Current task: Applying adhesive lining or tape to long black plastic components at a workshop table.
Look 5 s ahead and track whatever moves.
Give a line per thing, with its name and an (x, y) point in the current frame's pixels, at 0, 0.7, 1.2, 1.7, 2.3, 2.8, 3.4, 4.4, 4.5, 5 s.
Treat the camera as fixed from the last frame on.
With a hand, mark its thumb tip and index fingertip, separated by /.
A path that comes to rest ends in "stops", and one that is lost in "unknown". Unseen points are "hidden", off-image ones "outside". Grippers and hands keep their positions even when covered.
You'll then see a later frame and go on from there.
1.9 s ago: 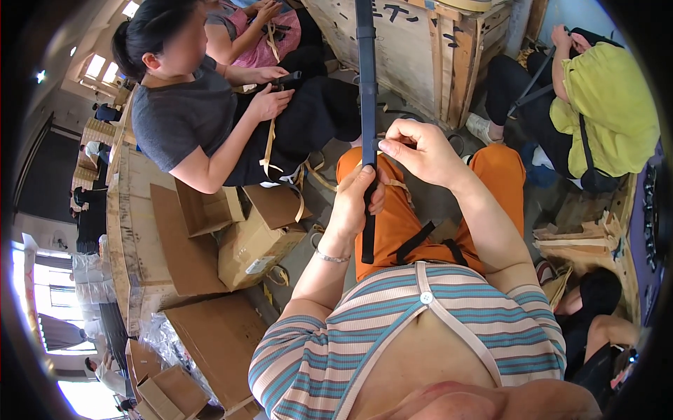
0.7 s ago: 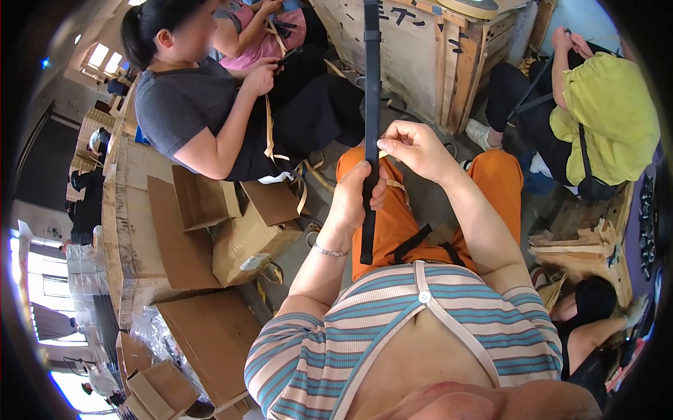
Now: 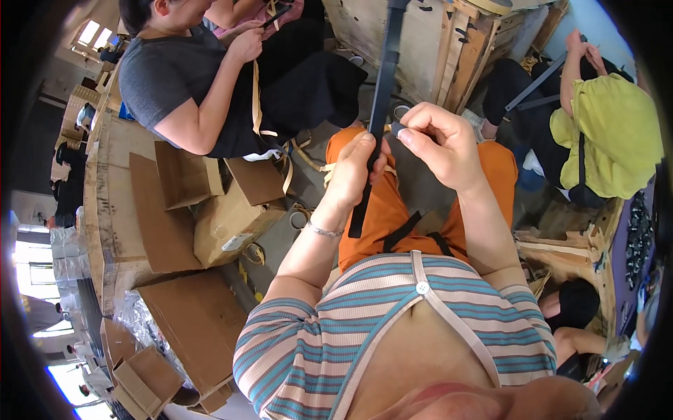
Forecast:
long black plastic bar with foam bands: (386, 76) (389, 77) (383, 58) (372, 56) (376, 61) (329, 69) (336, 73) (360, 72) (389, 75) (392, 68)
black foam tape strip with yellow backing: (397, 129) (388, 124) (384, 121) (388, 138) (397, 138) (405, 125) (399, 129) (376, 128) (342, 160) (360, 87)
left hand: (368, 135)/(386, 151) (368, 137)/(387, 153) (363, 127)/(379, 139) (363, 154)/(353, 146) (359, 155)/(377, 156) (329, 147)/(344, 151) (316, 155)/(351, 168) (335, 155)/(373, 181) (351, 170)/(383, 211) (352, 146)/(376, 185)
right hand: (402, 130)/(408, 137) (389, 126)/(399, 132) (381, 114)/(387, 119) (385, 112)/(390, 118) (386, 112)/(392, 114) (414, 124)/(424, 127) (404, 127)/(416, 132) (370, 129)/(366, 132) (353, 138)/(351, 145) (380, 114)/(366, 88)

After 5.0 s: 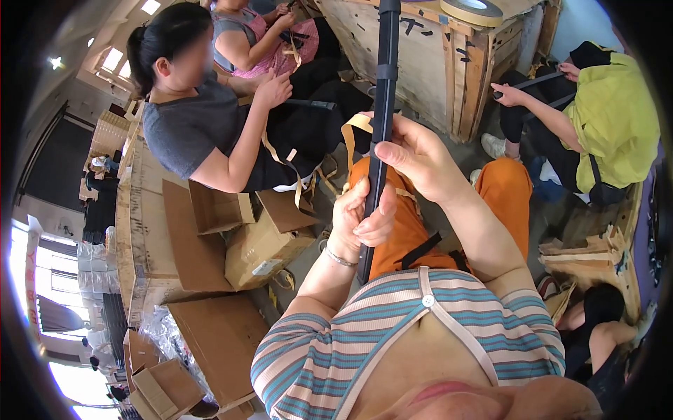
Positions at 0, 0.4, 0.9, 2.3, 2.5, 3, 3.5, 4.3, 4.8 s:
long black plastic bar with foam bands: (385, 103) (407, 89) (426, 58) (356, 112) (370, 117) (382, 115) (388, 117) (402, 104) (395, 92)
black foam tape strip with yellow backing: (359, 123) (379, 113) (388, 133) (402, 167) (396, 156) (393, 175) (393, 187) (384, 163) (387, 168)
left hand: (358, 175)/(381, 208) (374, 170)/(394, 201) (408, 194)/(407, 200) (366, 184)/(384, 184) (369, 195)/(391, 194) (370, 186)/(395, 182) (372, 191)/(396, 189) (376, 181)/(384, 204) (382, 188)/(368, 197)
right hand: (377, 145)/(365, 123) (397, 135)/(383, 116) (425, 148)/(405, 132) (411, 178)/(413, 181) (403, 164)/(407, 170) (397, 179)/(403, 182) (392, 183)/(401, 187) (390, 166)/(391, 163) (390, 171)/(399, 177)

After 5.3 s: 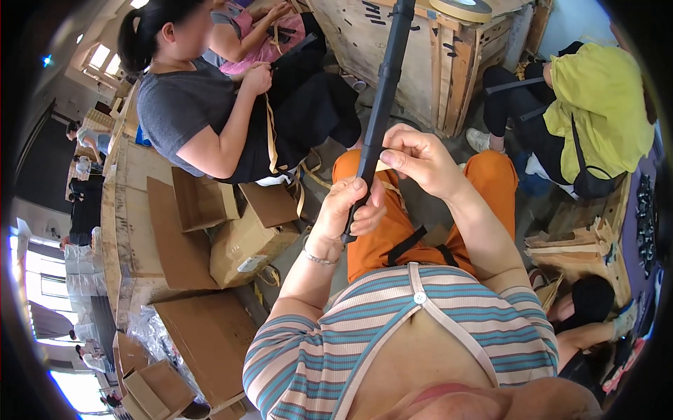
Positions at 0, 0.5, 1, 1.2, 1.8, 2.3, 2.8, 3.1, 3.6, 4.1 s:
long black plastic bar with foam bands: (387, 84) (369, 83) (344, 82) (341, 81) (354, 81) (372, 88) (368, 89) (368, 95) (392, 78) (398, 60)
black foam tape strip with yellow backing: (383, 165) (378, 170) (382, 161) (381, 165) (384, 163) (391, 161) (381, 158) (371, 170) (367, 117) (403, 134)
left hand: (358, 177)/(375, 201) (360, 168)/(370, 177) (343, 165)/(355, 167) (330, 169)/(352, 171) (329, 168)/(358, 185) (340, 166)/(370, 184) (347, 165)/(374, 188) (352, 180)/(372, 208) (368, 157)/(372, 181) (373, 136)/(391, 154)
right hand: (384, 156)/(392, 163) (372, 157)/(385, 160) (387, 166)/(411, 171) (386, 171)/(410, 176) (389, 165)/(412, 172) (388, 161)/(382, 139) (379, 159)/(373, 162) (382, 162)/(383, 166) (385, 141)/(372, 127) (410, 139)/(404, 145)

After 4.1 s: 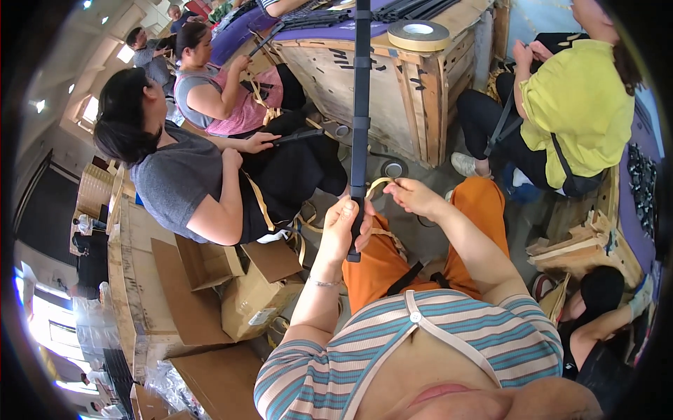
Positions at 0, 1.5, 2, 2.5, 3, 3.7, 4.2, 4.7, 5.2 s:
long black plastic bar with foam bands: (361, 121) (343, 30) (352, 21) (345, 30) stops
long black plastic bar: hidden hidden hidden outside outside (306, 87) (330, 143) (342, 164) (347, 172)
black foam tape strip with yellow backing: (383, 183) (386, 171) (386, 176) (386, 178) (388, 168) (392, 170) (388, 153) (381, 169) (375, 164)
left hand: (347, 201)/(368, 211) (332, 37)/(330, 41) (345, 37)/(333, 44) (398, 17)/(396, 17) (380, 11)/(380, 13) (316, 155)/(331, 158) (327, 169)/(338, 170) (341, 200)/(347, 196) (346, 213)/(350, 207)
right hand: (390, 187)/(386, 193) (395, 177)/(400, 182) (394, 181)/(399, 185) (392, 183)/(396, 186) (396, 172)/(399, 177) (406, 175)/(403, 180) (401, 158)/(414, 166) (386, 156)/(390, 164) (367, 148)/(370, 153)

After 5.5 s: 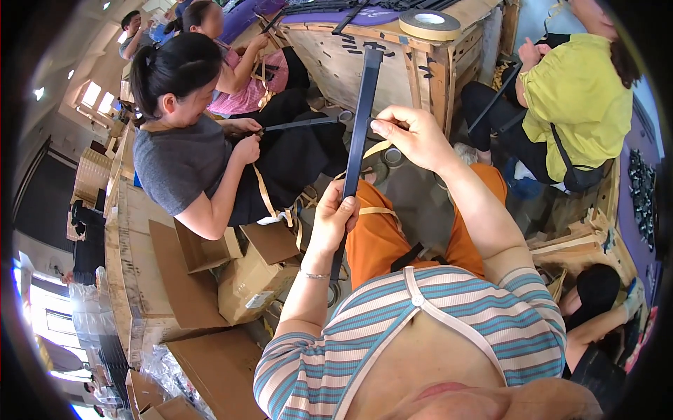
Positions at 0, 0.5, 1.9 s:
black foam tape strip with yellow backing: (383, 142) (382, 142) (363, 136)
right hand: (374, 126)/(377, 130) (372, 125)/(377, 131) (358, 133)/(368, 132)

